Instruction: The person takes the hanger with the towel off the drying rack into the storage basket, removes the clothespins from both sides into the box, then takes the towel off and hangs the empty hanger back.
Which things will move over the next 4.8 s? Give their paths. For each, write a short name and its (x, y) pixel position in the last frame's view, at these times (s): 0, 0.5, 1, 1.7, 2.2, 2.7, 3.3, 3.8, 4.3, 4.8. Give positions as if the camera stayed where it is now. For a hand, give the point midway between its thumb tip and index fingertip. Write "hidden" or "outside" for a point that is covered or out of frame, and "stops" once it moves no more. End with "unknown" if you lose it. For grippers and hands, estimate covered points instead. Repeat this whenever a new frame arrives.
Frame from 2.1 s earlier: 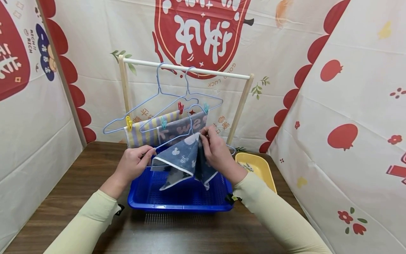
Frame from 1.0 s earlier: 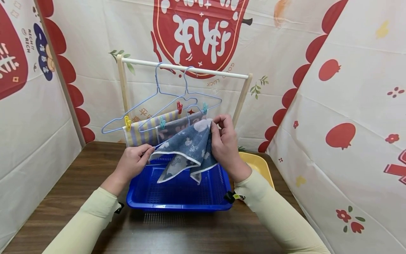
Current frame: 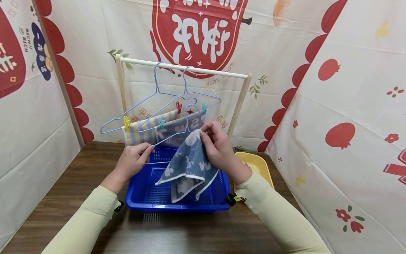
dark blue mouse-pattern towel: (190, 164) (181, 172) (183, 183) stops
light blue wire hanger: (187, 131) (187, 130) (186, 129) (186, 129) (185, 129) (185, 128) (185, 128) (187, 128) (190, 113) (198, 97)
left hand: (159, 150) (158, 150) (157, 150) (158, 150) (156, 150) (155, 149) (155, 150) (157, 148) (160, 139) (169, 125)
right hand: (207, 133) (195, 147) (196, 165) (197, 181) (199, 177) (222, 163) (227, 168) stops

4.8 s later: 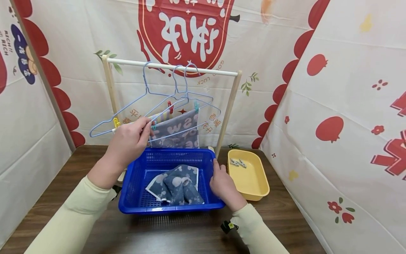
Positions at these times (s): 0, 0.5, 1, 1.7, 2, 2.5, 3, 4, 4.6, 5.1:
light blue wire hanger: (187, 97) (199, 81) (214, 85) (219, 99) (220, 99) (224, 98) stops
left hand: (159, 126) (172, 111) (188, 109) (195, 118) (196, 119) (188, 118) (155, 112) (160, 123) (159, 124) (156, 122)

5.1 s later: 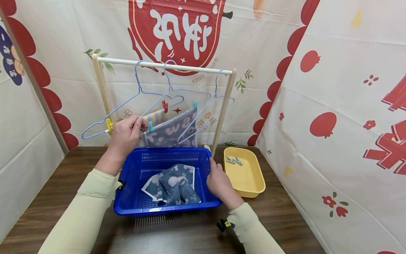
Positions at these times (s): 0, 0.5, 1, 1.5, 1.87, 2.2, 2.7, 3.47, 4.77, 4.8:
light blue wire hanger: (171, 89) (167, 83) (165, 82) (156, 83) (151, 77) (151, 79) (156, 91) (172, 118) (182, 138) (181, 138)
gray towel with pink letters: (173, 131) (172, 127) (171, 128) (164, 130) (162, 134) (161, 148) (158, 154) (161, 173) (160, 184) (160, 184)
teal clothespin: (195, 106) (196, 101) (197, 101) (193, 103) (193, 101) (197, 108) (200, 121) (206, 152) (209, 170) (209, 170)
teal clothespin: (151, 126) (149, 123) (144, 124) (132, 125) (125, 124) (121, 126) (121, 133) (129, 152) (133, 166) (133, 166)
left hand: (149, 122) (146, 118) (141, 117) (126, 118) (119, 115) (114, 113) (116, 120) (130, 141) (138, 155) (138, 155)

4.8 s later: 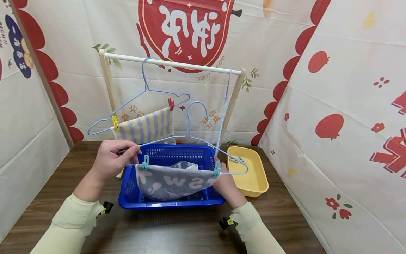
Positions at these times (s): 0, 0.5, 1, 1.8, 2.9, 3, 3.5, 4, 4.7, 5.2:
teal clothespin: (217, 169) (217, 169) (215, 167) (213, 164) (211, 165) (211, 165) (211, 166) (211, 166) (227, 154) (238, 153)
right hand: (217, 162) (216, 163) (221, 159) (250, 153) (217, 160) (216, 160) (216, 162) (217, 159) (236, 147) (245, 145)

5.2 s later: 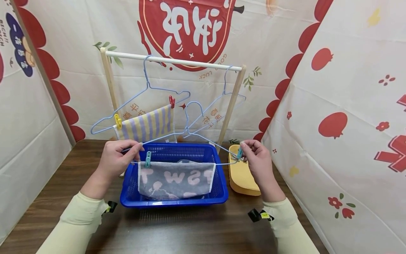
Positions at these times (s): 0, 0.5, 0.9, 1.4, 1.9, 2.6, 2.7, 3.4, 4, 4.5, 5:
gray towel with pink letters: (176, 179) (175, 180) (175, 180) (175, 180) (176, 180) (177, 180) (177, 180) (176, 181) (177, 179) (175, 180) (166, 184)
teal clothespin: (240, 152) (246, 156) hidden hidden hidden hidden hidden (245, 160) stops
right hand: (247, 144) (251, 149) (256, 155) (257, 155) (257, 154) (256, 157) (256, 158) (255, 153) (245, 124) (198, 148) (159, 153)

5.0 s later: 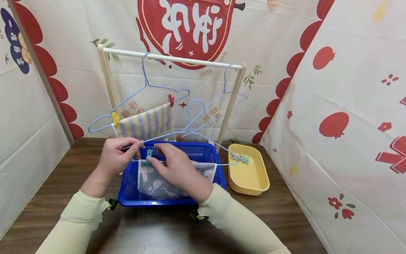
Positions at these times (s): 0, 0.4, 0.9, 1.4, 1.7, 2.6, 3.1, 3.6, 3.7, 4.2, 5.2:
gray towel with pink letters: (165, 183) (163, 184) (162, 185) (162, 185) (162, 185) (167, 180) (172, 179) stops
teal clothespin: (148, 157) (148, 154) (147, 156) (147, 160) (147, 161) (160, 149) (176, 151) (207, 142) (216, 137) (241, 134) hidden
right hand: (158, 152) (152, 154) (150, 154) (149, 155) (151, 156) (165, 146) (180, 148) (208, 137) (218, 133) (244, 133) (259, 157)

